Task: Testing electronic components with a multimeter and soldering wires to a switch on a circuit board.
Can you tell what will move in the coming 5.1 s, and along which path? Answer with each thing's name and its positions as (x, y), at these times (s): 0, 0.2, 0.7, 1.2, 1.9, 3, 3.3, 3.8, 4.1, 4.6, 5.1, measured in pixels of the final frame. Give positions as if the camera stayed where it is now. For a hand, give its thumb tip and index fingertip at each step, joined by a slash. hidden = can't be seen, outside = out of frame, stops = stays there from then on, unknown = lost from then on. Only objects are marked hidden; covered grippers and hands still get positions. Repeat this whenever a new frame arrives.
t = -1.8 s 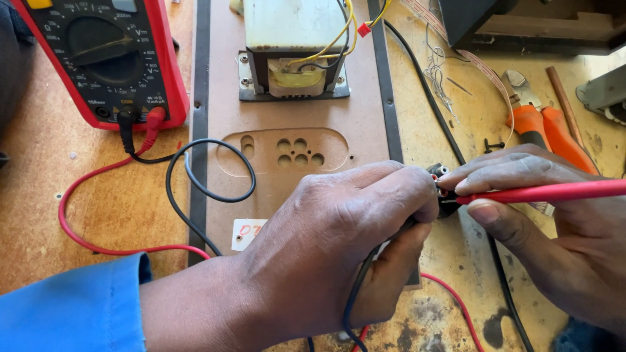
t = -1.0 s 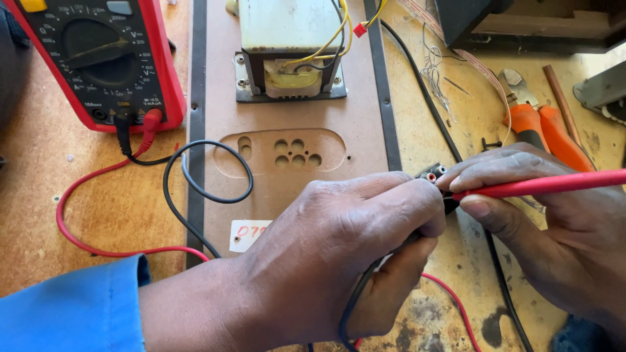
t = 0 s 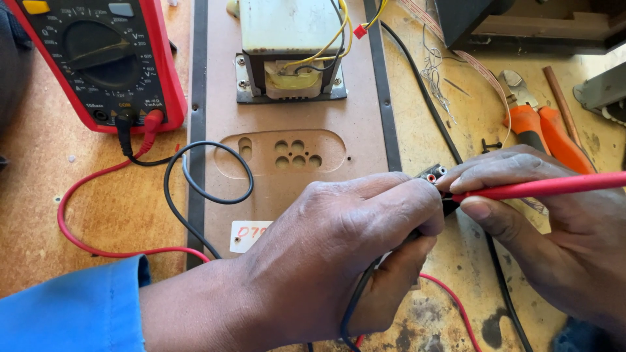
red multimeter probe: (544, 187) (554, 183) (551, 194) (549, 192) (550, 191) (536, 199) (537, 197) (538, 189) stops
black multimeter probe: (413, 236) (411, 236) (412, 234) (411, 234) (411, 233) (391, 214) (396, 216) (397, 219) stops
left hand: (417, 230)/(414, 242) (411, 229)/(409, 244) (414, 227)/(413, 242) (413, 227)/(410, 242) (412, 224)/(407, 242) (391, 210)/(393, 223) (394, 214)/(400, 223) (400, 209)/(401, 222) (409, 201)/(404, 216) stops
right hand: (469, 204)/(450, 182) (493, 201)/(478, 178) (482, 209)/(471, 187) (482, 207)/(469, 186) (483, 206)/(470, 184) (466, 209)/(455, 181) (471, 206)/(457, 180) stops

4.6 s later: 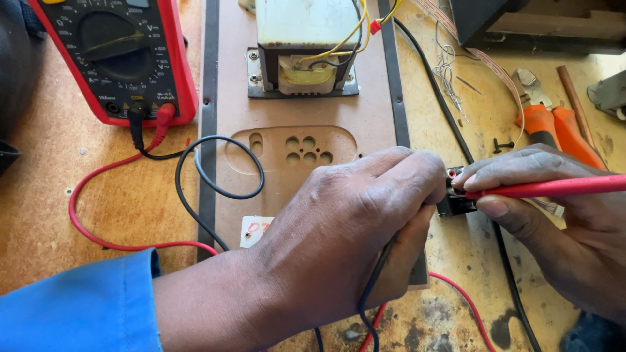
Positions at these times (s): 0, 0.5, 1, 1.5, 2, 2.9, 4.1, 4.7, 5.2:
left hand: (427, 201)/(424, 209) (423, 198)/(423, 212) (428, 195)/(424, 210) (430, 194)/(422, 210) (423, 200)/(421, 215) (424, 208)/(418, 222) (421, 205)/(415, 216) stops

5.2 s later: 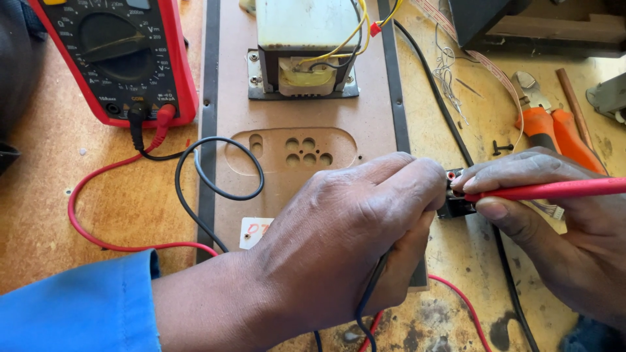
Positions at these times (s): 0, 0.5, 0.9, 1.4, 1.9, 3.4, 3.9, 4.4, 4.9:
black multimeter probe: (413, 223) (416, 230) (419, 231) (420, 230) (419, 230) (419, 252) (420, 240) (414, 224) (416, 224)
left hand: (421, 205)/(416, 215) (420, 211)/(414, 225) (419, 213)/(414, 231) (422, 213)/(417, 231) (420, 207)/(418, 229) (430, 230)/(425, 247) (417, 229)/(418, 245) (417, 214)/(414, 229) (419, 211)/(411, 229)
right hand: (488, 205)/(472, 180) (486, 206)/(470, 180) (487, 206)/(471, 179) (495, 206)/(476, 181) (499, 205)/(481, 188) (497, 196)/(478, 179) stops

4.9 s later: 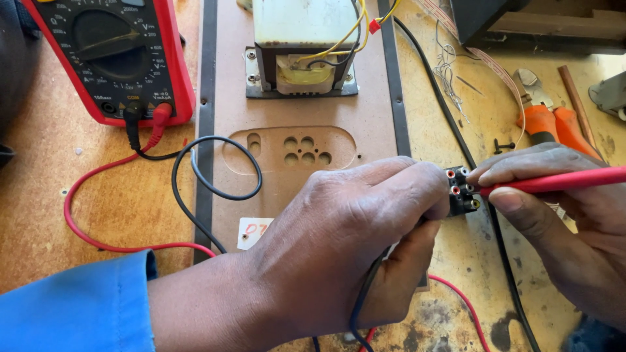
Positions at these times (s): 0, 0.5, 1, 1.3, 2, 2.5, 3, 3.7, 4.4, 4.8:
red multimeter probe: (561, 181) (559, 181) (572, 168) (497, 204) hidden (285, 159) (288, 173) hidden hidden hidden
black multimeter probe: (416, 225) (415, 224) (408, 218) (414, 228) hidden (261, 178) (295, 180) (279, 169) (262, 157) (262, 157)
black RCA socket block: (458, 191) (458, 191) (458, 191) (458, 191) (456, 192) (455, 168) (426, 153) (438, 166) (436, 165) (433, 163)
left hand: (419, 211)/(411, 230) (416, 212)/(409, 230) (414, 206)/(417, 220) (486, 232)/(486, 150) (447, 137)/(409, 178) (308, 154)/(272, 168) (306, 192)/(299, 159) (438, 215)/(448, 143) (447, 201)/(442, 149) (440, 198)/(435, 144)
right hand: (500, 194)/(482, 176) (498, 196)/(480, 174) (536, 182)/(512, 168) (503, 242)/(478, 230) (459, 226)/(445, 168) (478, 203)/(469, 153) (442, 185)/(437, 153) (442, 198)/(446, 161) (452, 199)/(450, 167) outside

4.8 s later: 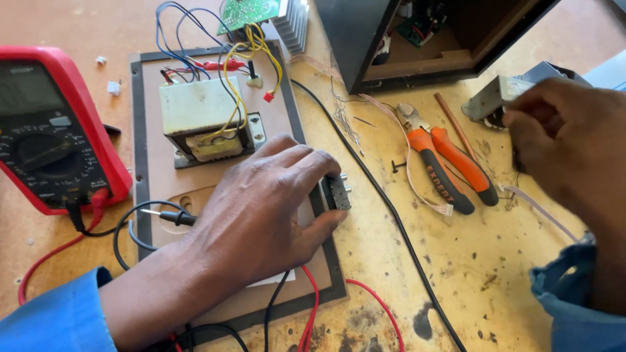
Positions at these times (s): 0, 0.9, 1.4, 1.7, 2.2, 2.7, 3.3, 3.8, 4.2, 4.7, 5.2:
thin solder wire: hidden (509, 167) (474, 172) (447, 176) (386, 185) (375, 205) (348, 224) (360, 247) (346, 211) (348, 223) (351, 230)
left hand: (346, 220)/(333, 178) (344, 220)/(332, 179) (343, 220)/(330, 182) (344, 219)/(329, 179) (352, 195)/(349, 165) (387, 224)/(378, 217) (336, 232)/(338, 244) (351, 255)/(350, 270) (339, 220)/(333, 241) (340, 230)/(335, 250) (342, 239)/(337, 254)
right hand: (511, 112)/(511, 114) (520, 132)/(505, 151) unknown

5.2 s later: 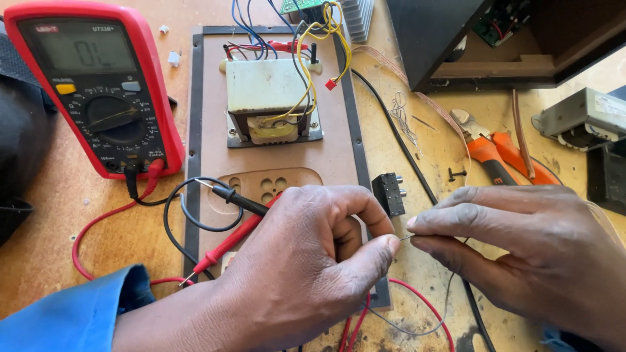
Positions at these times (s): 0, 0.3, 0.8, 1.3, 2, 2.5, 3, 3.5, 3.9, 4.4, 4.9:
thin solder wire: (404, 238) (406, 242) (408, 240) (397, 224) (394, 219) (395, 221) (395, 222) (395, 223) (396, 223) (403, 229) (415, 233)
left hand: (393, 246)/(386, 261) (394, 251)/(386, 265) (391, 256)/(381, 265) (387, 244)/(368, 264) (384, 239)/(364, 260) (386, 237)/(366, 258) (387, 239)/(367, 258) (386, 242)/(368, 261) (387, 241)/(367, 260) (391, 245)/(374, 256) (409, 246)/(399, 248)
right hand: (417, 252)/(411, 225) (421, 247)/(421, 238) (431, 235)/(422, 222) (428, 201)/(422, 190) (413, 216)/(411, 199) (410, 220)/(408, 202) (411, 221)/(407, 203) (411, 220)/(410, 204) (412, 215)/(412, 195) (411, 232)/(408, 220) (410, 232)/(415, 235)

